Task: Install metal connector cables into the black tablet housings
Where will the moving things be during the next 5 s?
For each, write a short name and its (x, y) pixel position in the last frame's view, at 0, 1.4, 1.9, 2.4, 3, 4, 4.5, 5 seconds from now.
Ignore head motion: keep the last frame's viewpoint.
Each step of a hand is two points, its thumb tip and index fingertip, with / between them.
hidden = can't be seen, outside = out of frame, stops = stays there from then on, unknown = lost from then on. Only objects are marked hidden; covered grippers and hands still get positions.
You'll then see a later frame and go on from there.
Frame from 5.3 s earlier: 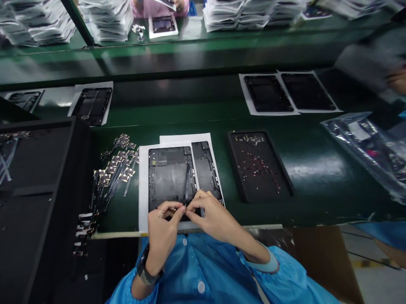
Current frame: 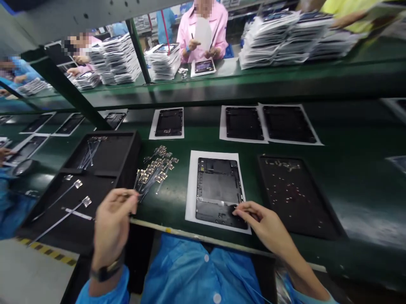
black tablet housing on white sheet: (244, 123) (244, 123) (244, 123) (244, 123) (244, 123) (199, 113) (196, 116) (172, 105)
flat cable with metal connector: (130, 197) (231, 198) (232, 200) (235, 202) (221, 194) stops
left hand: (146, 199)/(140, 195) (236, 212)/(226, 210) (240, 214)/(226, 210) (242, 215)/(228, 211) (219, 208)/(219, 204) (197, 141)/(194, 140) (183, 120)/(178, 120) (154, 113)/(154, 117)
right hand: (236, 208)/(235, 210) (236, 219)/(235, 222) (236, 219)/(236, 221) (239, 219)/(239, 221) (253, 175)/(246, 176) (208, 129)/(212, 131) (220, 142)/(219, 138) (214, 160)/(217, 159)

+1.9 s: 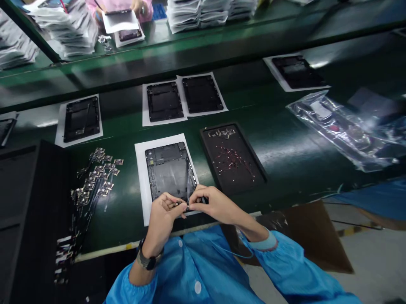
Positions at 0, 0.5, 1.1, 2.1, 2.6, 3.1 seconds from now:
black tablet housing on white sheet: (170, 173) (170, 173) (174, 180) (175, 184) stops
black tablet housing on white sheet: (164, 101) (164, 101) (164, 101) (119, 99) (125, 102) (64, 95)
flat cable with metal connector: (188, 183) (190, 185) (177, 182) stops
left hand: (189, 203)/(178, 203) (191, 203)/(180, 202) (172, 202)/(172, 198) (137, 133)/(134, 133) (116, 111)/(111, 112) (52, 111)/(60, 117)
right hand: (190, 206)/(189, 209) (192, 206)/(192, 208) (190, 160)/(187, 162) (148, 115)/(154, 116) (161, 127)/(159, 123) (161, 149)/(163, 148)

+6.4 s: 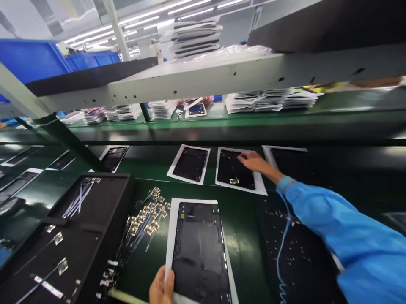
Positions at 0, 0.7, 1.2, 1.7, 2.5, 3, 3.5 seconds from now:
black tablet housing on white sheet: (235, 169) (211, 188) stops
black tablet housing on white sheet: (200, 252) (198, 246) (194, 238) stops
flat cable with metal connector: hidden (28, 294) (84, 288) (148, 281) (212, 250) (212, 249) (216, 247)
left hand: (171, 269)/(173, 267) (31, 295)/(41, 282) unknown
right hand: (235, 160)/(236, 162) (208, 250)/(209, 244) (207, 265)/(206, 268) (201, 268)/(200, 276) (204, 276)/(205, 284) (206, 278)/(209, 285) (206, 275)/(211, 283)

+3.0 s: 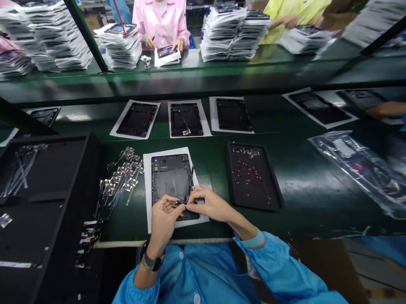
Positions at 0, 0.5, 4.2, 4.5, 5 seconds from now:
black tablet housing on white sheet: (137, 119) (137, 119) (186, 189) (185, 184) (185, 184)
flat cable with metal connector: (190, 185) (193, 181) hidden hidden (98, 120)
flat cable with metal connector: (17, 264) (17, 264) (17, 264) (7, 269) (78, 250)
left hand: (185, 204)/(177, 202) (188, 203)/(177, 200) outside (25, 272)/(34, 253) unknown
right hand: (185, 207)/(188, 211) (185, 204)/(189, 209) (198, 184)/(211, 193) (203, 191)/(209, 193) (210, 201)/(210, 204)

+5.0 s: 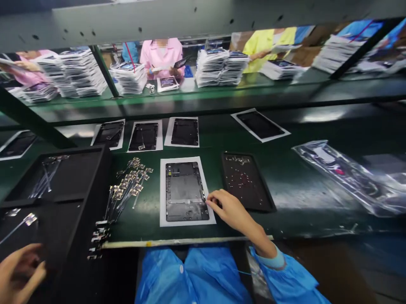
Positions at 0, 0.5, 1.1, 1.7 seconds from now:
flat cable with metal connector: (87, 245) (146, 227) (193, 185) (196, 185)
right hand: (207, 202)/(208, 204) (199, 201)/(197, 205) (197, 203)/(194, 208) (197, 206)/(195, 211)

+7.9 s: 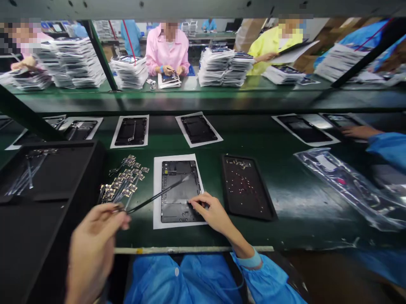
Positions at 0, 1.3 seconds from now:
right hand: (192, 202)/(188, 205) (197, 207)/(196, 212)

